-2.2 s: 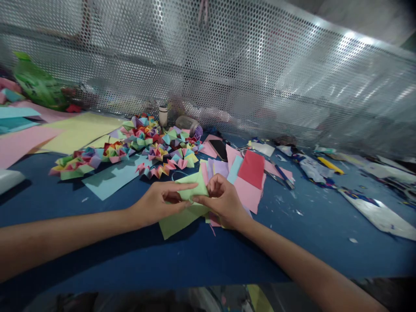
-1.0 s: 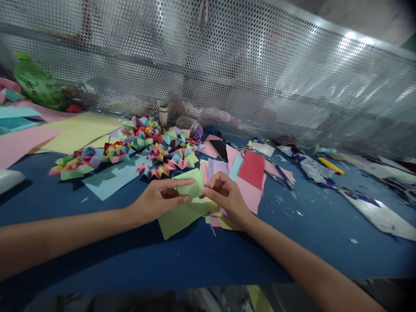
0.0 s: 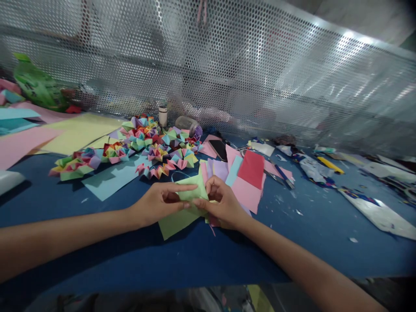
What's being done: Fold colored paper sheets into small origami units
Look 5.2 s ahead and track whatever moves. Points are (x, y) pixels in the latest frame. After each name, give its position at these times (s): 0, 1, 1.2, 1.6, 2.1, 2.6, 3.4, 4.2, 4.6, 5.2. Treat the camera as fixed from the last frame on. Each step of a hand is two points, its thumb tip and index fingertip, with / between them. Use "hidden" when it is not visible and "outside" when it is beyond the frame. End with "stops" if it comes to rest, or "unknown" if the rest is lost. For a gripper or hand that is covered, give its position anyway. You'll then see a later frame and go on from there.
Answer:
light green folded origami paper: (194, 191) (196, 196) (194, 208) (193, 206) (191, 210) (192, 212) (194, 215) (195, 216) (193, 212) (193, 210)
left hand: (190, 206)/(195, 188) (190, 198)/(193, 176) (189, 191)/(192, 179) (190, 189)/(193, 185) (191, 196)/(191, 193) (190, 197)/(186, 193) (191, 194)/(188, 198) (191, 195)/(187, 200) (191, 191)/(189, 198) (191, 196)/(189, 194)
right hand: (194, 203)/(209, 195) (204, 187)/(214, 186) (199, 194)/(207, 190) (197, 200)/(192, 194) (196, 194)/(194, 198) (198, 193)/(195, 189) (197, 196)/(201, 191) (196, 196)/(201, 192) (196, 195)/(201, 191) (195, 196)/(195, 193)

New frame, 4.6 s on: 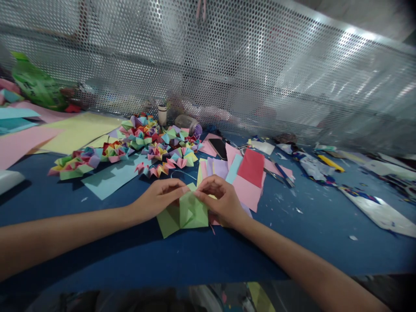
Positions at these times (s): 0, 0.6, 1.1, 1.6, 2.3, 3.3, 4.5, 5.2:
light green folded origami paper: (193, 211) (193, 209) (193, 207) (194, 205) (194, 204) (192, 200) (192, 211) (194, 212)
right hand: (196, 194)/(200, 190) (195, 194)/(195, 192) (198, 196)/(197, 194) (196, 194)/(198, 183) (198, 189)/(201, 181) (192, 201)/(192, 184) (197, 192)/(195, 189) (196, 193)/(197, 189)

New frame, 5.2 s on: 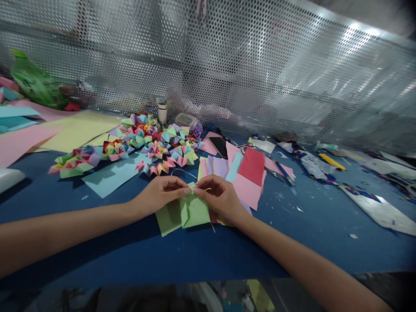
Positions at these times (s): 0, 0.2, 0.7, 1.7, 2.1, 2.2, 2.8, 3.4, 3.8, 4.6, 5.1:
light green folded origami paper: (194, 210) (195, 209) (195, 210) (194, 209) (193, 205) (193, 205) (192, 204) (192, 202) (193, 199) (192, 207) (190, 210)
right hand: (196, 191)/(197, 187) (196, 191)/(197, 187) (196, 192)/(197, 187) (194, 194)/(194, 192) (198, 194)/(196, 191) (199, 192)/(196, 191) (195, 193)/(197, 183) (197, 190)/(197, 177) (200, 184)/(201, 180) (198, 190)/(196, 184) (195, 192)/(196, 185)

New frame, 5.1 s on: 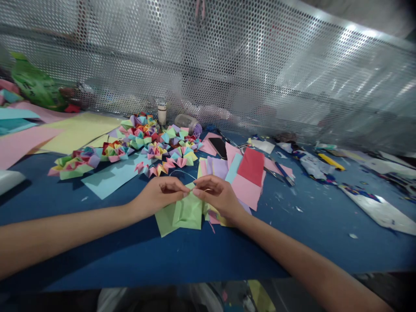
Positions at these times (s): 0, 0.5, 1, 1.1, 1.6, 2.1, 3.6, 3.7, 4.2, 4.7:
light green folded origami paper: (189, 211) (190, 211) (190, 212) (190, 212) (190, 215) (191, 211) (188, 215) (188, 214) (190, 202) (189, 204)
left hand: (187, 194)/(188, 197) (189, 194)/(189, 196) (191, 192)/(189, 197) (190, 193)/(189, 197) (191, 196)/(188, 198) (191, 191)/(187, 196) (191, 197)/(188, 201) (191, 196)/(188, 200) (190, 191)/(190, 190) (188, 187)/(193, 186)
right hand: (194, 192)/(195, 185) (194, 193)/(194, 185) (194, 194)/(195, 185) (193, 195)/(194, 185) (193, 196)/(193, 184) (197, 191)/(198, 178) (205, 196)/(205, 187) (209, 229)/(204, 222) (206, 212)/(206, 214) (198, 191)/(195, 188)

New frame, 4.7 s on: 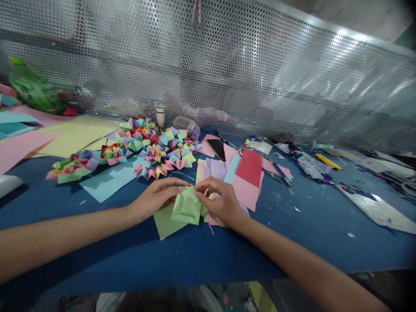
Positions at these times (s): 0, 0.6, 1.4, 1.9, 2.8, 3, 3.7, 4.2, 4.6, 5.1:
light green folded origami paper: (187, 206) (193, 204) (193, 207) (193, 197) (197, 214) (195, 213) (191, 209) (189, 215) stops
left hand: (186, 188)/(191, 188) (188, 190)/(189, 189) (191, 200)/(189, 195) (188, 191)/(182, 185) (189, 202)/(187, 194) (191, 208)/(189, 196) (189, 194)/(185, 193) (189, 196)/(188, 198) stops
right hand: (197, 192)/(194, 190) (202, 192)/(198, 193) (194, 197)/(194, 187) (200, 187)/(203, 172) (195, 193)/(194, 182) (196, 193)/(194, 182) (196, 193)/(195, 190) stops

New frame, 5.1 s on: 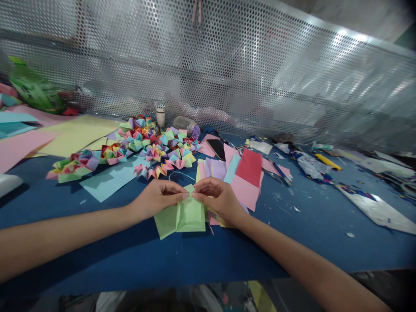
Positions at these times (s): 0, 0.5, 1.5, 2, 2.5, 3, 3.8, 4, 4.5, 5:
light green folded origami paper: (191, 214) (190, 215) (193, 203) (194, 208) (192, 194) (190, 202) (189, 193) (192, 205) (181, 208) (187, 198)
left hand: (189, 197)/(188, 199) (190, 197)/(188, 200) (188, 194)/(188, 189) (190, 203)/(187, 199) (187, 186)/(181, 191) (189, 192)/(175, 202) (186, 188)/(176, 198) (190, 198)/(179, 206) (184, 197)/(168, 195) (177, 204)/(173, 201)
right hand: (194, 196)/(195, 189) (192, 199)/(192, 193) (196, 189)/(201, 183) (194, 196)/(198, 187) (203, 185)/(203, 176) (195, 193)/(197, 180) (197, 190)/(197, 180) (198, 189)/(193, 188) (191, 196)/(198, 204) (182, 185)/(188, 187)

